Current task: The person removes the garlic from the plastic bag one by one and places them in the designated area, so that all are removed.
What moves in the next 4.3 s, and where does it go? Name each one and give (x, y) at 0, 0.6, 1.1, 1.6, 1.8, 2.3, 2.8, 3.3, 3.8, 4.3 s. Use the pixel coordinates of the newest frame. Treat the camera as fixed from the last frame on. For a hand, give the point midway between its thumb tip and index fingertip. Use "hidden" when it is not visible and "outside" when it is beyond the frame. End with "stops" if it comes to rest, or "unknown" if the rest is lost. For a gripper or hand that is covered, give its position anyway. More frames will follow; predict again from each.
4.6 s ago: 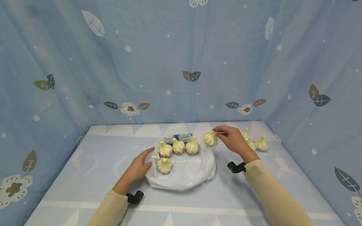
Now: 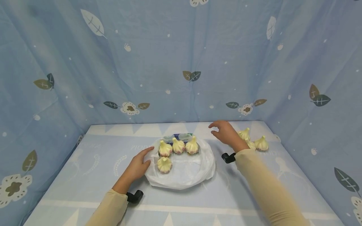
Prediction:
garlic bulb: (192, 147) (192, 147) (192, 147) (192, 147) (191, 148) (191, 149) (191, 149) (193, 146) (197, 145) (207, 142)
right hand: (209, 130) (197, 134) (191, 136) (189, 139) (189, 141) (188, 144) (188, 142) (191, 140) (197, 138) (208, 136)

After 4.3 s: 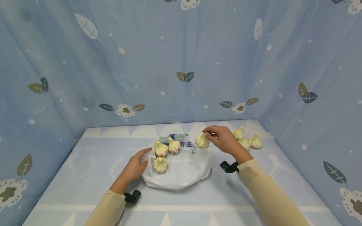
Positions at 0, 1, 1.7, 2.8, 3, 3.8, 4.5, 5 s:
garlic bulb: (202, 141) (223, 142) (230, 142) (234, 149) stops
right hand: (203, 135) (224, 135) (232, 137) (236, 143) (236, 143) (237, 140) (220, 138) (203, 139)

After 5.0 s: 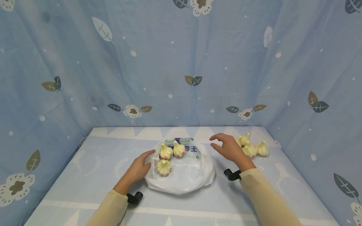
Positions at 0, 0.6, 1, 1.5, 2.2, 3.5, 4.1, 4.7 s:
garlic bulb: (164, 168) (164, 168) (164, 168) (164, 168) (165, 167) (169, 166) (180, 160) (194, 156)
right hand: (209, 143) (192, 144) (182, 146) (172, 153) (164, 164) (168, 161) (181, 156) (195, 151)

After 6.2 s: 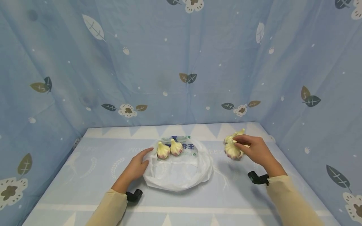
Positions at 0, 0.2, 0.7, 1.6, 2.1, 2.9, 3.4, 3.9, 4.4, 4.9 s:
garlic bulb: (232, 149) (237, 149) (249, 151) (253, 156) (250, 158) stops
right hand: (233, 143) (238, 143) (249, 142) (253, 149) (251, 150) (251, 151) (248, 147) (233, 142) (220, 140) (208, 139)

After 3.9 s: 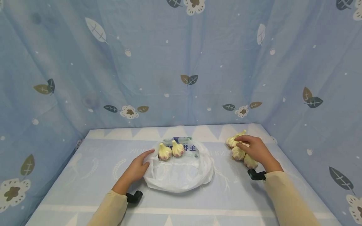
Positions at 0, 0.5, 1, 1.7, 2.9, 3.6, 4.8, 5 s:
garlic bulb: (178, 149) (178, 149) (178, 149) (178, 149) (177, 150) (177, 151) (189, 147) (193, 145)
right hand: (235, 143) (221, 141) (210, 141) (194, 139) (172, 142) (171, 144) (184, 141) (188, 138)

